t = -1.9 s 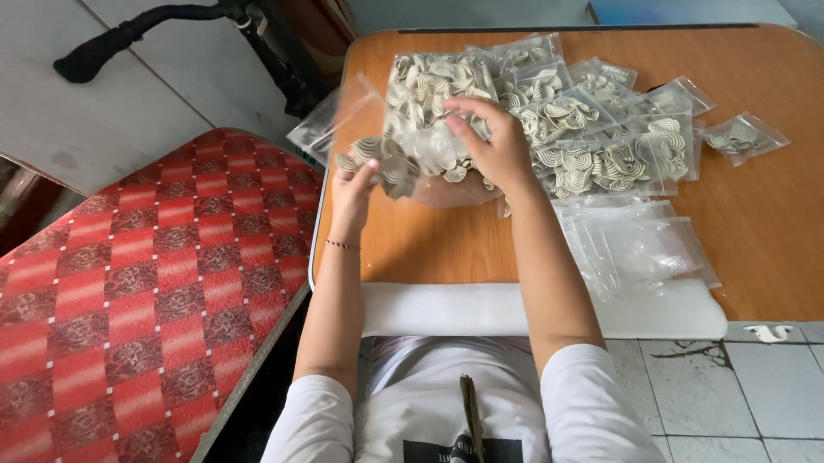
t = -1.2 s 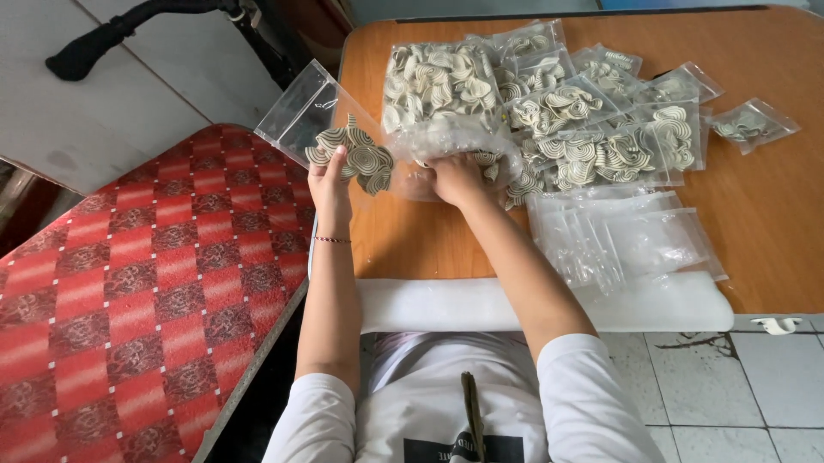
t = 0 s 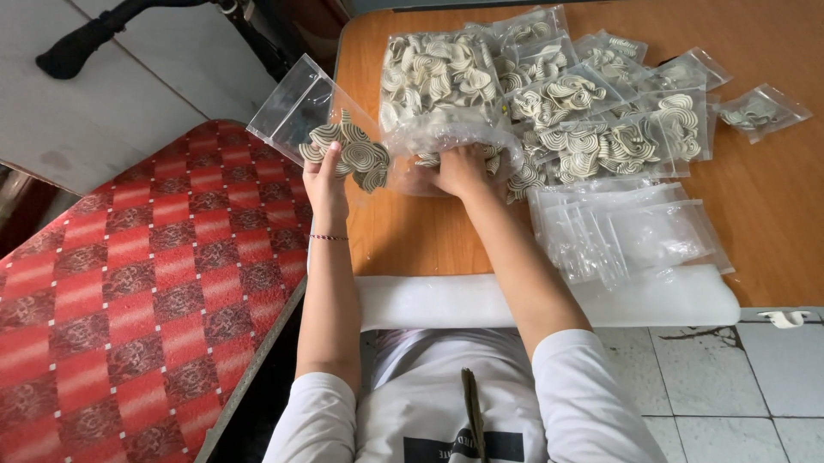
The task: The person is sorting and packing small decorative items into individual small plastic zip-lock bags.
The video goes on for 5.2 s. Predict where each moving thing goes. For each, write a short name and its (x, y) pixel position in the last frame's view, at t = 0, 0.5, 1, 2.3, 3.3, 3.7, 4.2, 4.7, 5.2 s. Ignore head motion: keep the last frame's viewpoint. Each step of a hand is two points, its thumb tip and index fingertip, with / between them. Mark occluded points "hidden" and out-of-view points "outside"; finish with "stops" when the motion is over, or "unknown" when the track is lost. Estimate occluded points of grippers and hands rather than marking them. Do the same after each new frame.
small clear zip-lock bag of striped pieces: (322, 126) (325, 129) (347, 133) (372, 225) (394, 232) (415, 173) (424, 167) (434, 158) (436, 151)
striped spiral chip: hidden hidden hidden hidden hidden hidden hidden (514, 142) (469, 106)
left hand: (337, 144)/(327, 135) (341, 144)/(330, 136) (361, 145)/(351, 134) (370, 229)/(384, 218) (398, 251)/(402, 242) (427, 206)/(424, 187) (434, 198)/(429, 184) (431, 188)/(431, 177) (440, 184)/(433, 171)
right hand: (419, 171)/(440, 147) (394, 163)/(428, 155) (414, 168)/(426, 161) (427, 247)/(421, 220) (437, 251)/(432, 225) (451, 193)/(443, 166) (459, 181)/(454, 165) (500, 144)/(498, 139) (475, 100)/(469, 94)

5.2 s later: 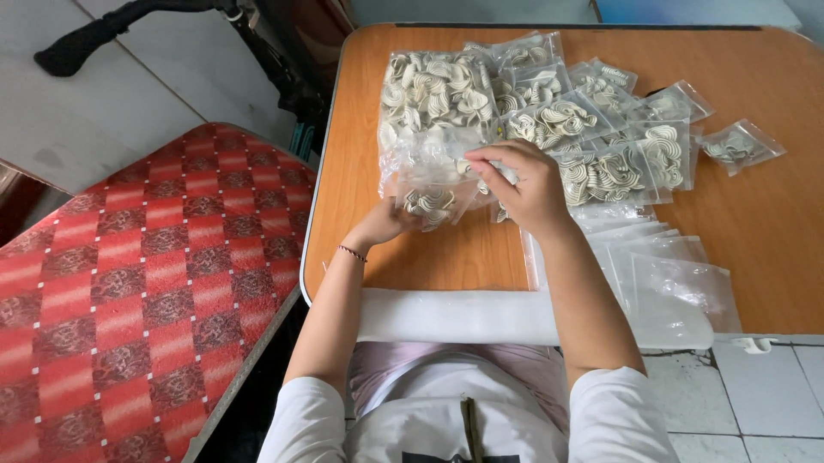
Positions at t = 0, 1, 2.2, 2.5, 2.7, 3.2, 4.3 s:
small clear zip-lock bag of striped pieces: (431, 193) (431, 193) (421, 181) (420, 181) (414, 186) stops
striped spiral chip: (469, 167) (450, 171) (437, 162) (439, 166) (438, 171) (446, 177) (440, 178)
left hand: (434, 228)/(427, 212) (431, 228)/(431, 215) (424, 211)/(427, 196) (422, 212)/(422, 197) (417, 200)/(412, 177) (427, 210)/(424, 191) (426, 209)/(423, 189)
right hand: (475, 162)/(469, 156) (454, 158)/(450, 154) (457, 179)/(475, 141) (428, 208)/(440, 208) (426, 216)/(440, 215) (431, 209)/(437, 192) (434, 204)/(442, 189)

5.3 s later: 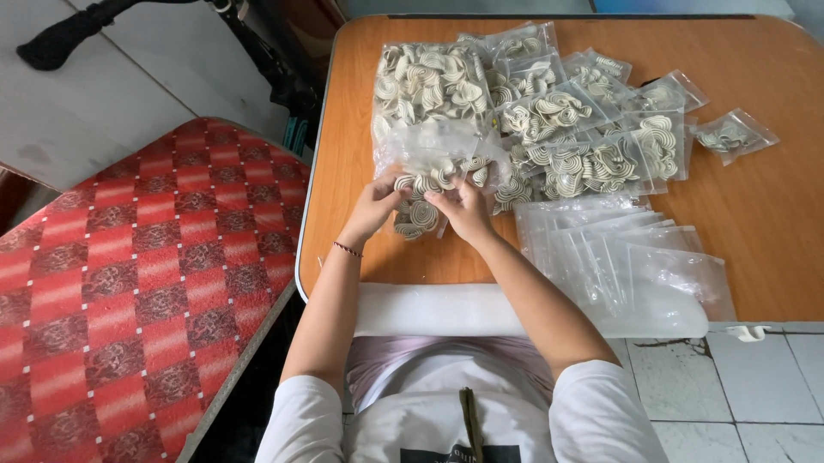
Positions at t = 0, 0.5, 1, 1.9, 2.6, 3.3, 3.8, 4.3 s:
small clear zip-lock bag of striped pieces: (417, 184) (370, 160) (365, 160) (372, 162) (363, 157) (358, 157) (333, 142) (330, 141)
left hand: (415, 193)/(420, 185) (378, 167)/(374, 158) (374, 166)/(371, 158) (381, 168)/(376, 159) (371, 166)/(367, 154) (366, 162)/(363, 152) (344, 158)/(337, 146) (340, 156)/(330, 144)
right hand: (425, 195)/(435, 185) (432, 187)/(434, 170) (447, 199)/(468, 174) (427, 214)/(427, 193) (414, 225)/(424, 183) (419, 204)/(429, 199) (430, 197)/(434, 170) (409, 186)/(409, 178)

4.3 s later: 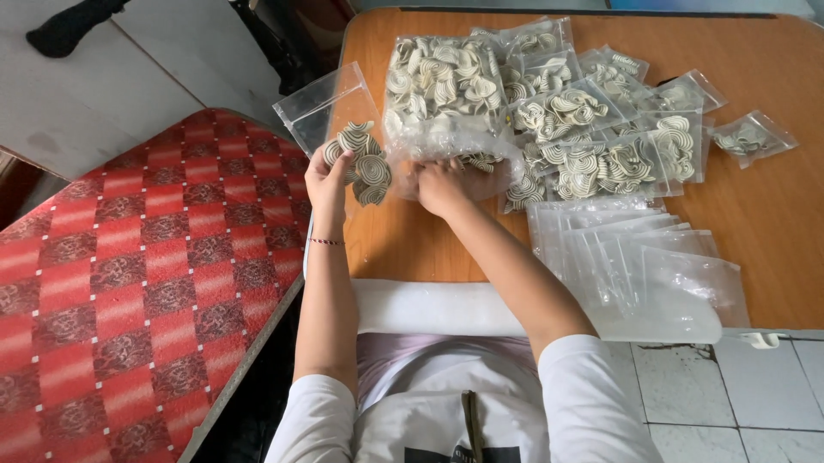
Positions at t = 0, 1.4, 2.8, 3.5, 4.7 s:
small clear zip-lock bag of striped pieces: (342, 136) (429, 179) (435, 182) (431, 180) (434, 186)
oval striped spiral chip: hidden (496, 136) (459, 151) (431, 158) (433, 164)
left hand: (352, 151)/(342, 139) (427, 186)/(428, 164) (435, 193)/(436, 165) (435, 187)/(438, 166) (436, 192)/(439, 181)
right hand: (419, 183)/(418, 175) (517, 135)/(518, 127) (474, 137)/(461, 122) (450, 139)/(431, 117) (441, 138)/(427, 100)

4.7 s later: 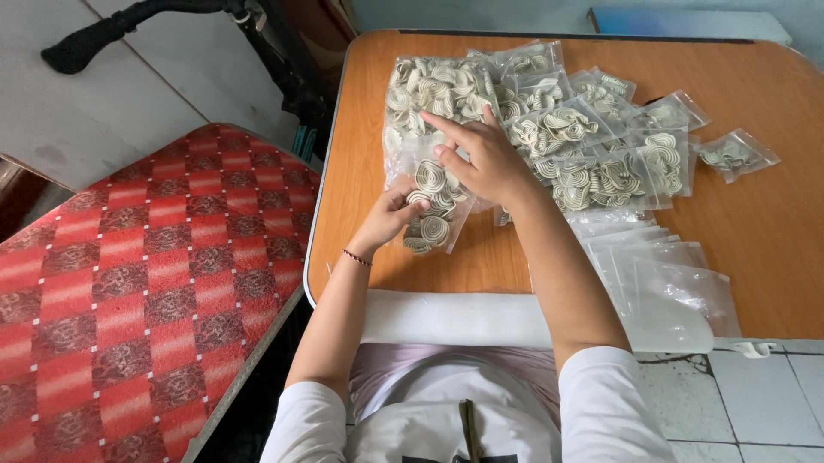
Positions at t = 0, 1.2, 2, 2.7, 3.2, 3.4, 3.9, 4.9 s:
small clear zip-lock bag of striped pieces: (431, 197) (384, 176) (372, 170) (373, 171) (373, 172) (378, 174) (407, 191) (411, 191)
oval striped spiral chip: (430, 176) (372, 163) (360, 159) (362, 160) (363, 160) (371, 164) (398, 181) (399, 181)
striped spiral chip: hidden hidden hidden hidden (454, 182) (451, 182) (442, 134) (433, 177)
left hand: (433, 203)/(436, 192) (390, 181)/(389, 169) (376, 177)/(376, 169) (380, 177)/(380, 168) (380, 177)/(380, 168) (386, 180)/(386, 174) (411, 199)/(409, 194) (412, 199)/(411, 193)
right hand: (438, 150)/(424, 114) (473, 127)/(456, 108) (444, 185)/(456, 172) (472, 177)/(469, 171) (467, 180)/(465, 174) (464, 178)/(462, 173) (461, 130)/(459, 127) (448, 149)/(437, 150)

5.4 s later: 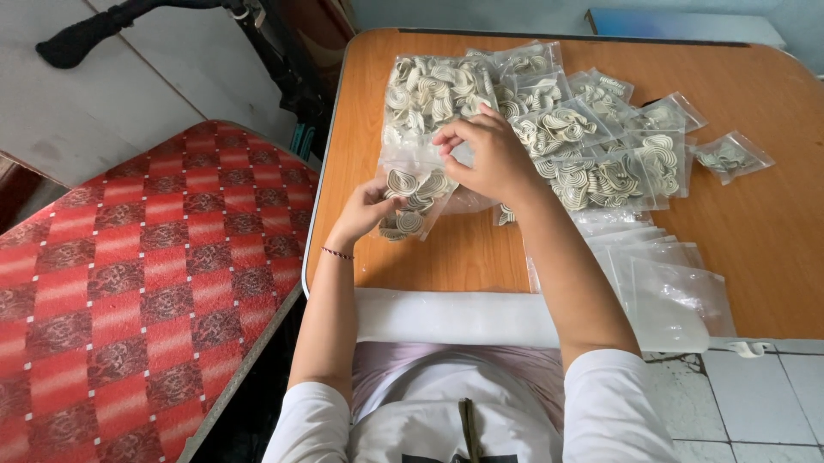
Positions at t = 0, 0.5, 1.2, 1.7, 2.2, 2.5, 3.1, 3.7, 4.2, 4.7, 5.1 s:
small clear zip-lock bag of striped pieces: (412, 190) (390, 177) (361, 164) (369, 166) (376, 170) (390, 179) (414, 190) stops
oval striped spiral chip: (402, 181) (382, 168) (349, 158) (358, 160) (366, 161) (381, 170) (405, 183) stops
striped spiral chip: (434, 181) (412, 161) (380, 145) (389, 149) (397, 153) (410, 164) (436, 183) stops
striped spiral chip: hidden hidden hidden hidden (425, 177) (455, 139) (435, 142) (435, 140) (434, 141) (432, 149) (423, 173)
left hand: (410, 201)/(412, 192) (396, 185)/(393, 169) (365, 173)/(363, 160) (374, 174)/(374, 163) (379, 178)/(379, 168) (394, 184)/(393, 175) (414, 199)/(414, 186) stops
right hand: (443, 159)/(438, 144) (459, 181)/(451, 176) (448, 188)/(447, 176) (403, 192)/(409, 189) (429, 192)/(422, 173) (461, 143)/(460, 135) (451, 140)/(444, 138) (450, 139)/(446, 138) (448, 141)/(445, 141) (448, 147)/(445, 142) (441, 149)/(435, 146)

